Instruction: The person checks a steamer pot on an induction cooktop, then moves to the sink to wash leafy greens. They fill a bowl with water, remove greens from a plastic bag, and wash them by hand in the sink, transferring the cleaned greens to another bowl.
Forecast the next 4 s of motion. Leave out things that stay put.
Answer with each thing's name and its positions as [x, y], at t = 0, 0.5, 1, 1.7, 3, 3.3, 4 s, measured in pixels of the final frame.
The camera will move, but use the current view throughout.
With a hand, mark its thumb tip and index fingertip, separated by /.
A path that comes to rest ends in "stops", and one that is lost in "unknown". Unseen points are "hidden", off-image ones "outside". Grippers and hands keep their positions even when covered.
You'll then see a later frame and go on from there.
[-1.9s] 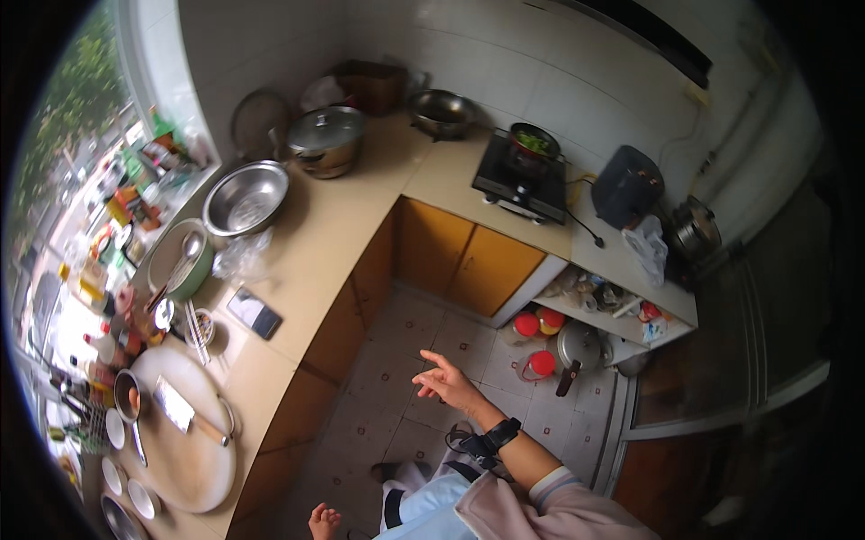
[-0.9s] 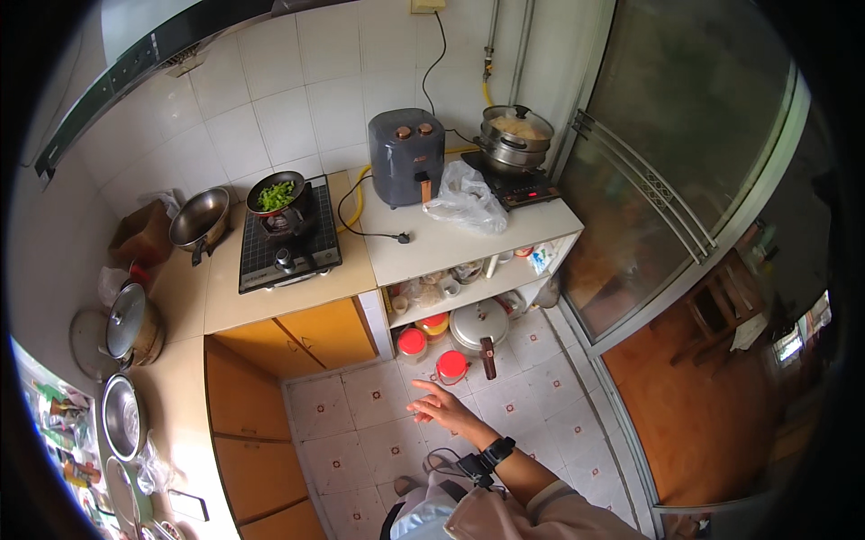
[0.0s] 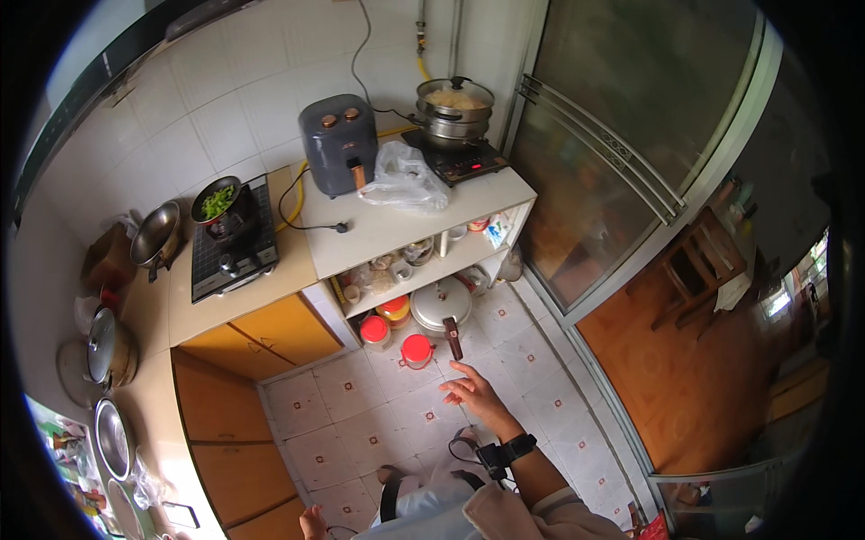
left hand: [316, 508]/[316, 503] [348, 462]/[358, 473] [348, 440]/[349, 445] [411, 191]/[411, 191] [441, 127]/[436, 130] [438, 127]/[425, 131] [450, 138]/[402, 137]
right hand: [451, 385]/[451, 365] [548, 349]/[545, 335] [559, 297]/[556, 288] [543, 184]/[539, 181] [468, 86]/[463, 87] stops

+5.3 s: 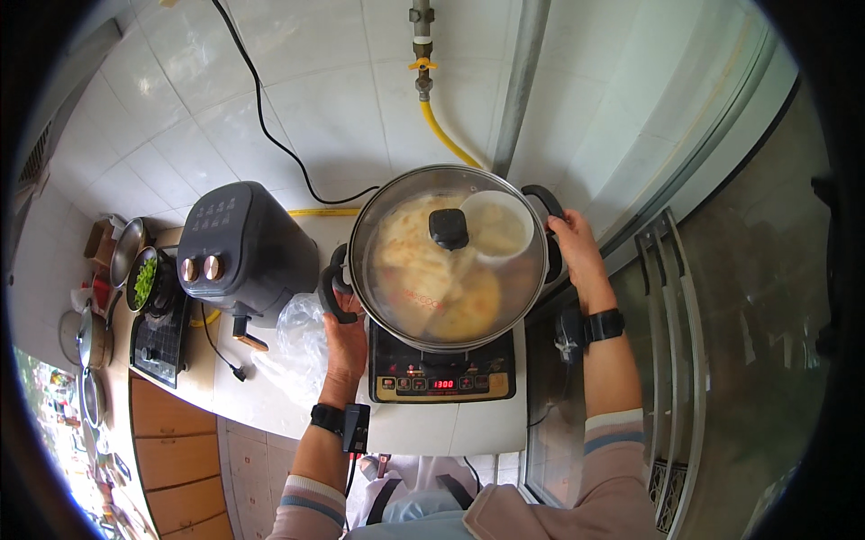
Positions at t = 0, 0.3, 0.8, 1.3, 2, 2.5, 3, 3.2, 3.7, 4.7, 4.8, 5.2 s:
steel steamer tiers with glass lid: [447, 256] [446, 258] [447, 258] [448, 252] [448, 195] [447, 246] [451, 255] stops
left hand: [321, 316]/[341, 282] [312, 295]/[341, 289] [309, 280]/[338, 270] [304, 269]/[330, 256] [262, 208]/[304, 204] [305, 266]/[331, 260] [327, 280]/[348, 278] [327, 280]/[348, 277] [325, 281]/[346, 277] [316, 291]/[337, 281] [319, 279]/[340, 271] [335, 271]/[347, 267]
right hand: [550, 216]/[550, 212] [555, 228]/[553, 229] [554, 232]/[549, 234] [561, 220]/[556, 220] [595, 152]/[590, 163] [566, 205]/[563, 208] [558, 220]/[551, 219] [557, 222]/[552, 220] [557, 222]/[550, 223] [566, 272]/[559, 267] [572, 260]/[564, 256] [565, 240]/[553, 244]

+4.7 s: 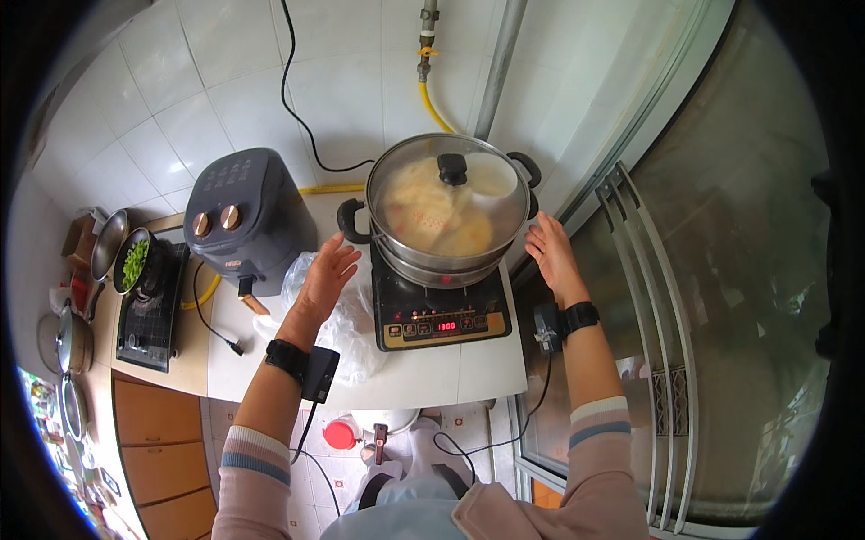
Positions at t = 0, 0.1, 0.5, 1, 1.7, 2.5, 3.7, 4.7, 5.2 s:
steel steamer tiers with glass lid: [447, 202] [447, 202] [446, 206] [440, 190] [426, 177] stops
left hand: [332, 236]/[344, 236] [334, 226]/[347, 226] [348, 220]/[355, 221] [337, 208]/[346, 200] [331, 187]/[338, 185] stops
right hand: [543, 213]/[535, 217] [546, 205]/[539, 209] [539, 193]/[528, 198] [536, 173]/[526, 180] [517, 161]/[507, 170] [473, 260]/[470, 257] [446, 286]/[449, 282] [455, 282]/[467, 282] [456, 285]/[472, 281]

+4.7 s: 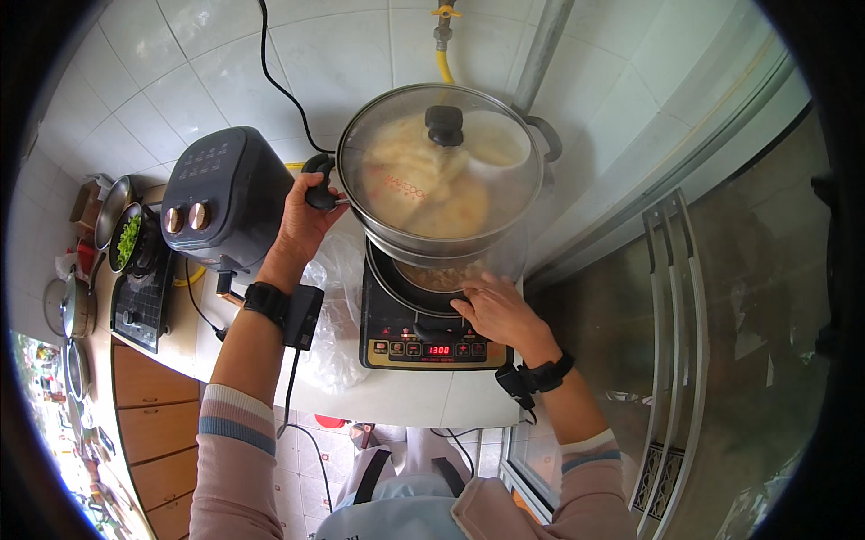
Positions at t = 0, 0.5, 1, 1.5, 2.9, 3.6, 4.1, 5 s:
steel steamer tiers with glass lid: [441, 167] [439, 168] [439, 168] [439, 167] [450, 195] [455, 216] stops
left hand: [317, 172]/[326, 175] [318, 173]/[327, 174] [316, 175]/[329, 174] [317, 175]/[327, 173] [317, 194]/[330, 193] [328, 211]/[340, 209] [290, 275]/[308, 258] [266, 485]/[270, 487]
right hand: [456, 302]/[472, 300] [456, 308]/[477, 301] [580, 231]/[580, 222] [575, 184]/[573, 180] [568, 186]/[556, 193] [577, 209]/[562, 206] [546, 321]/[543, 310] [421, 373]/[425, 338]

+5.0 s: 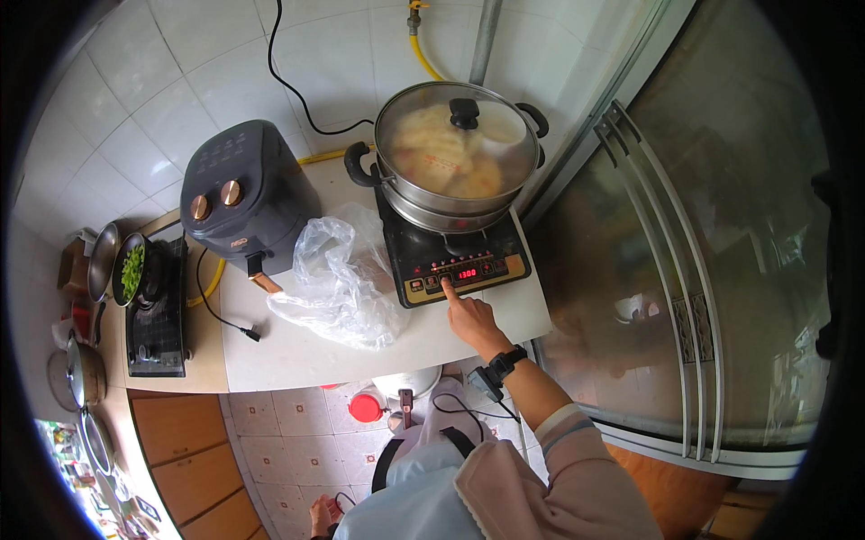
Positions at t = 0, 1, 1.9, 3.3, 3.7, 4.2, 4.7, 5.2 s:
left hand: [326, 494]/[330, 496] [325, 472]/[327, 467] [329, 477]/[329, 471] [383, 471]/[385, 465] [418, 476]/[421, 469] [391, 519]/[393, 513] outside outside
right hand: [453, 310]/[447, 277] [454, 312]/[450, 277] [483, 401]/[479, 390] [528, 518]/[528, 514] [552, 526]/[547, 520] [556, 516]/[552, 510] [485, 529]/[486, 525] outside

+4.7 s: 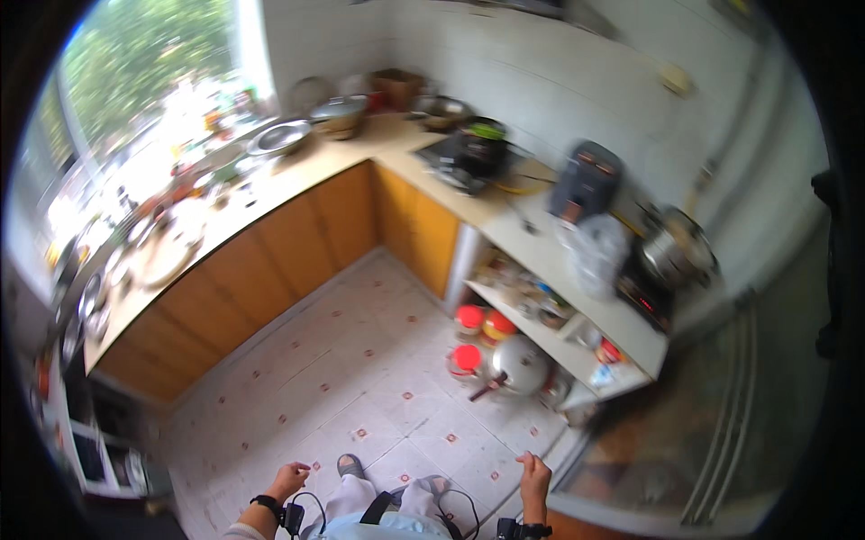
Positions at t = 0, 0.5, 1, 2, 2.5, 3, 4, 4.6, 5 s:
crumpled white dishcloth: [97, 324] [97, 324] [97, 324] [97, 324] [97, 322] [122, 308] [129, 296] stops
small clear plastic bag: [253, 167] [253, 167] [253, 167] [253, 167] [253, 167] [253, 167] [253, 167] [257, 167] [205, 182]
left hand: [305, 474]/[308, 473] [249, 493]/[252, 490] [242, 508]/[245, 505] [179, 491]/[180, 489] [184, 480]/[188, 481] [157, 464]/[161, 465] [161, 409]/[165, 409] [155, 315]/[158, 316] [156, 240]/[173, 245]
right hand: [528, 455]/[520, 461] [356, 382]/[362, 391] [241, 334]/[248, 327] [149, 351]/[151, 347] [104, 338]/[100, 322] [137, 309]/[135, 305] [224, 205]/[226, 196] [256, 193]/[263, 179] [208, 216]/[211, 197]

